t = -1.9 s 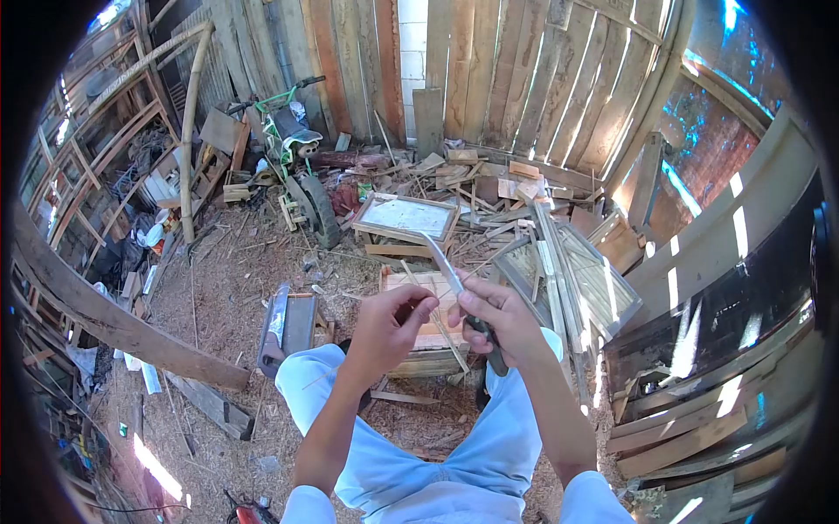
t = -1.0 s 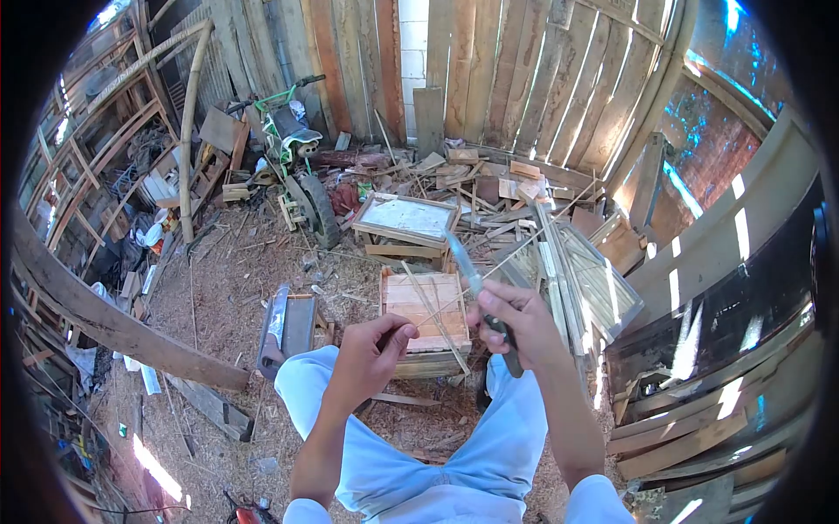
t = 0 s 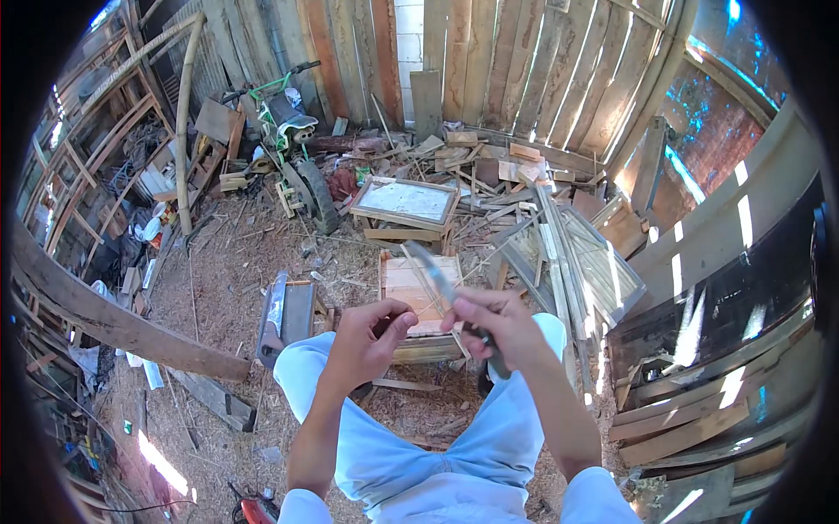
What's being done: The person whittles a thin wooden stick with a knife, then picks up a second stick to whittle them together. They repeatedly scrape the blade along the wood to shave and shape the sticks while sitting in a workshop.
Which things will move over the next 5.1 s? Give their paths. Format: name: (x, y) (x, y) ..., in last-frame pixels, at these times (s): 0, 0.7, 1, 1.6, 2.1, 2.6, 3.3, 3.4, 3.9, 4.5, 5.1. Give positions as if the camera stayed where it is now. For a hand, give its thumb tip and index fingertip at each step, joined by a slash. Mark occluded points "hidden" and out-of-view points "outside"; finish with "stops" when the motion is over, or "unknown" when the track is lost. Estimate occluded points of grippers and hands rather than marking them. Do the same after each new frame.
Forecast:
knife with dark handle: (456, 304) (524, 258) (560, 242) (450, 289) (481, 289) (485, 287) (484, 286) (486, 281) (462, 298) (465, 305) (461, 309)
thin whittled wooden stick: (478, 278) (456, 286) (463, 278) (416, 279) (349, 245) (345, 247) (436, 284) (452, 284) (480, 254) (483, 268) (485, 270)
left hand: (409, 316)/(409, 316) (387, 324)/(388, 326) (379, 323)/(379, 327) (409, 258)/(409, 255) (301, 221)/(301, 215) (318, 233)/(316, 227) (422, 292)/(419, 285) (423, 308)/(424, 295) (432, 303)/(435, 299) (434, 305)/(440, 307) (433, 307)/(438, 307)
right hand: (461, 303)/(441, 299) (533, 252)/(512, 237) (566, 235)/(547, 218) (441, 306)/(441, 299) (480, 308)/(482, 306) (480, 297)/(483, 294) (487, 277)/(468, 262) (490, 274)/(469, 260) (465, 294)/(446, 286) (477, 298)/(455, 295) (480, 302)/(456, 297)

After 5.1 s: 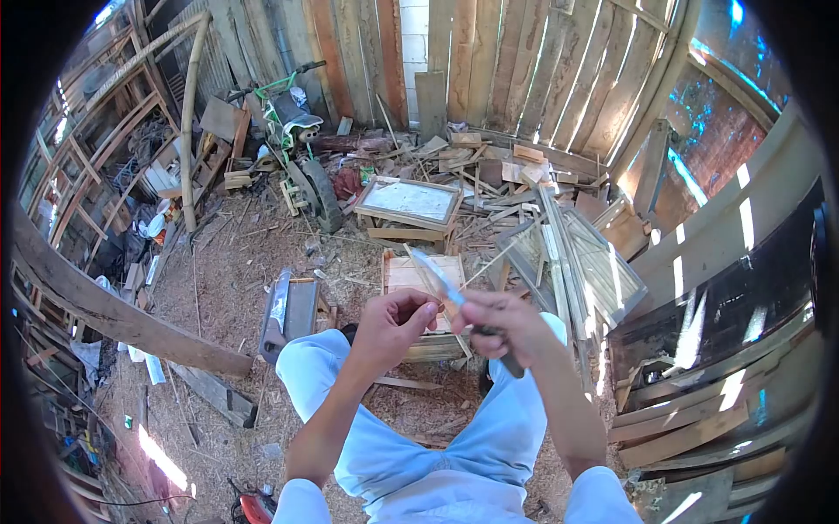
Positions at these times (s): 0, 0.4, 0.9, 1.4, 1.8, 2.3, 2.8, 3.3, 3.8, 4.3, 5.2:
knife with dark handle: (461, 305) (466, 303) (529, 260) (553, 233) (456, 271) (471, 288) (513, 291) (473, 242) (463, 201) (459, 207) (454, 216)
thin whittled wooden stick: (485, 267) (488, 267) (471, 282) (397, 254) (404, 235) (357, 236) (372, 252) (386, 223) (416, 203) (414, 210) (404, 199)
left hand: (434, 303)/(439, 303) (435, 304)/(440, 305) (408, 315)/(413, 315) (379, 285)/(387, 286) (405, 233)/(409, 230) (330, 215)/(332, 211) (270, 218)/(265, 218) (320, 211)/(306, 207) (398, 205)/(400, 200) (410, 210)/(411, 209) (417, 233)/(422, 229)
right hand: (479, 298)/(456, 293) (475, 299)/(455, 299) (538, 253)/(517, 242) (558, 235)/(546, 222) (443, 291)/(445, 287) (468, 309)/(471, 302) (506, 296)/(506, 290) (471, 241)/(471, 239) (462, 201)/(461, 198) (459, 210)/(459, 209) (450, 213)/(450, 213)

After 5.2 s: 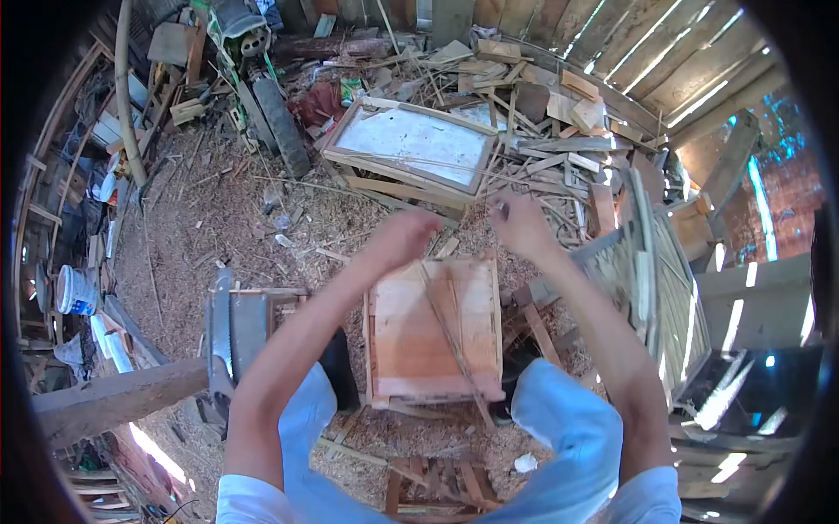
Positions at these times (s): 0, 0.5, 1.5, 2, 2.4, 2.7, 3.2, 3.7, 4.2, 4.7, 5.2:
knife with dark handle: (502, 207) (495, 366) outside outside outside outside outside outside outside outside outside
long flat bamboo strip: (455, 341) (444, 315) (448, 415) (505, 428) (507, 435) (495, 449) (492, 453) (483, 458) (479, 457) (469, 450) (471, 447)
left hand: (429, 229)/(437, 221) (465, 399)/(479, 391) (457, 514)/(458, 488) outside outside outside outside outside outside outside outside
right hand: (495, 203)/(494, 198) (502, 382)/(502, 362) outside outside outside outside outside outside outside outside outside

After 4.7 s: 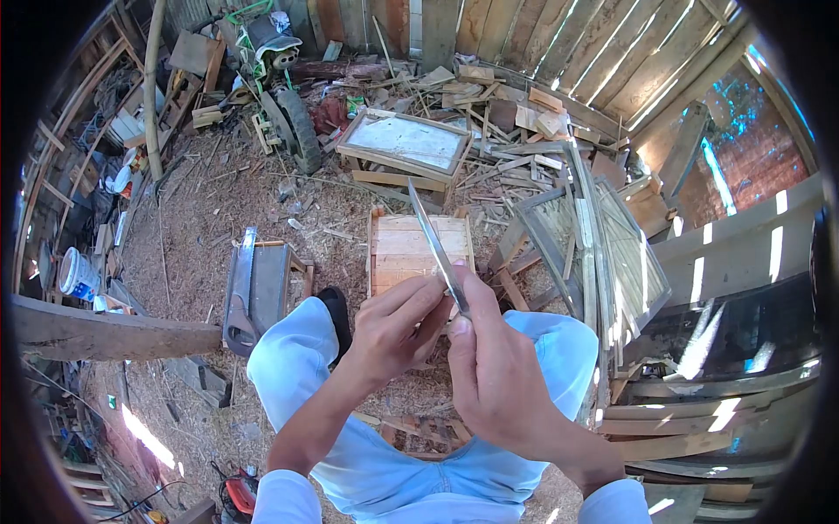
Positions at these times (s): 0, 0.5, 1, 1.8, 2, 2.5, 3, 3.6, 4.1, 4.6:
knife with dark handle: (442, 258) (442, 259) (448, 257) (450, 256) (450, 257) (452, 256) (452, 255) (461, 257) (465, 253) (473, 250)
long flat bamboo strip: (447, 291) (450, 292) (450, 288) (453, 288) (453, 288) (454, 287) (455, 288) (457, 279) (461, 278) (467, 280)
left hand: (429, 299)/(449, 271) (432, 302)/(448, 271) (451, 297)/(455, 276) (450, 302)/(455, 278) (440, 297)/(455, 269) (451, 300)/(456, 275) (441, 299)/(456, 266) (456, 298)/(461, 269) (455, 300)/(464, 272) (457, 298)/(469, 268)
right hand: (457, 334)/(467, 265) (465, 325)/(464, 258) (469, 325)/(465, 269) (463, 334)/(470, 265) (472, 324)/(468, 265) (472, 324)/(468, 264) (474, 324)/(472, 263) (479, 325)/(482, 262) (477, 320)/(483, 265) (466, 319)/(484, 265)

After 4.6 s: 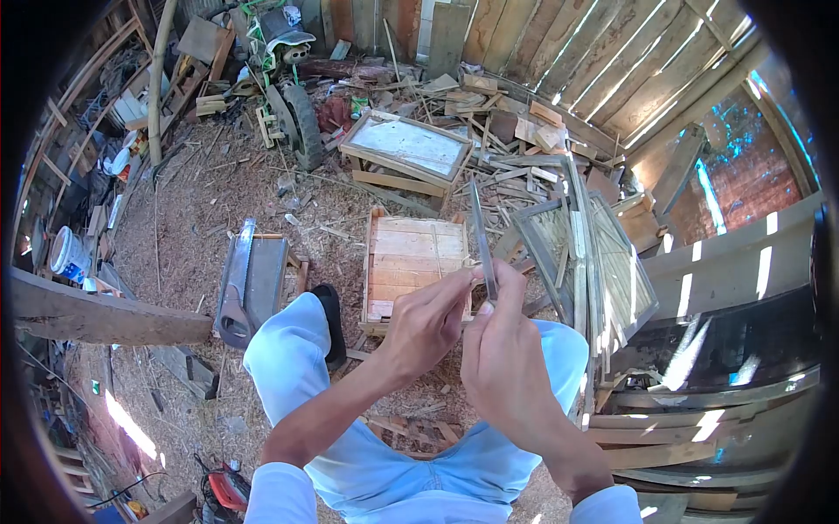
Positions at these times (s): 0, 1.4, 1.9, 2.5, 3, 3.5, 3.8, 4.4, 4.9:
knife with dark handle: (484, 249) (508, 195) (502, 213) (515, 207) (540, 197) (527, 232) (507, 261) (487, 255) (465, 275)
long flat bamboo strip: (473, 278) (481, 237) (479, 244) (476, 224) (487, 223) (490, 235) (483, 241) (483, 272) (478, 264)
left hand: (463, 295)/(477, 267) (486, 251)/(483, 237) (486, 263)/(475, 260) (472, 252)/(474, 238) (495, 248)/(488, 240) (496, 252)/(494, 244) (477, 270)/(479, 253) (502, 217)/(494, 201) (495, 201)/(489, 189)
right hand: (475, 312)/(493, 263) (516, 263)/(533, 270) (518, 272)/(525, 274) (523, 261)/(539, 270) (545, 251)/(558, 262) (524, 266)/(536, 272) (506, 278)/(518, 284) (497, 273)/(501, 270) (467, 294)/(472, 288)

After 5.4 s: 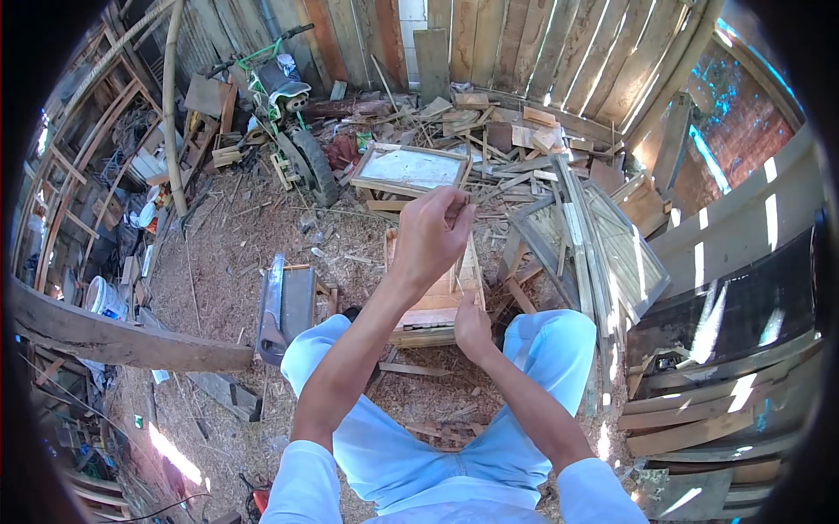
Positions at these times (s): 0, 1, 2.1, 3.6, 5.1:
knife with dark handle: (466, 269) (470, 259) (481, 273) (462, 266) (447, 279)
long flat bamboo strip: (458, 266) (396, 226) (377, 246) (371, 236) (384, 238)
left hand: (471, 204)/(463, 199) (316, 132)/(317, 131) (381, 243)/(380, 235) (381, 239)/(374, 227) (385, 240)/(386, 229)
right hand: (467, 301)/(470, 296) (455, 292)/(467, 282) (461, 306)/(477, 300) (451, 304)/(467, 297) (442, 320)/(450, 312)

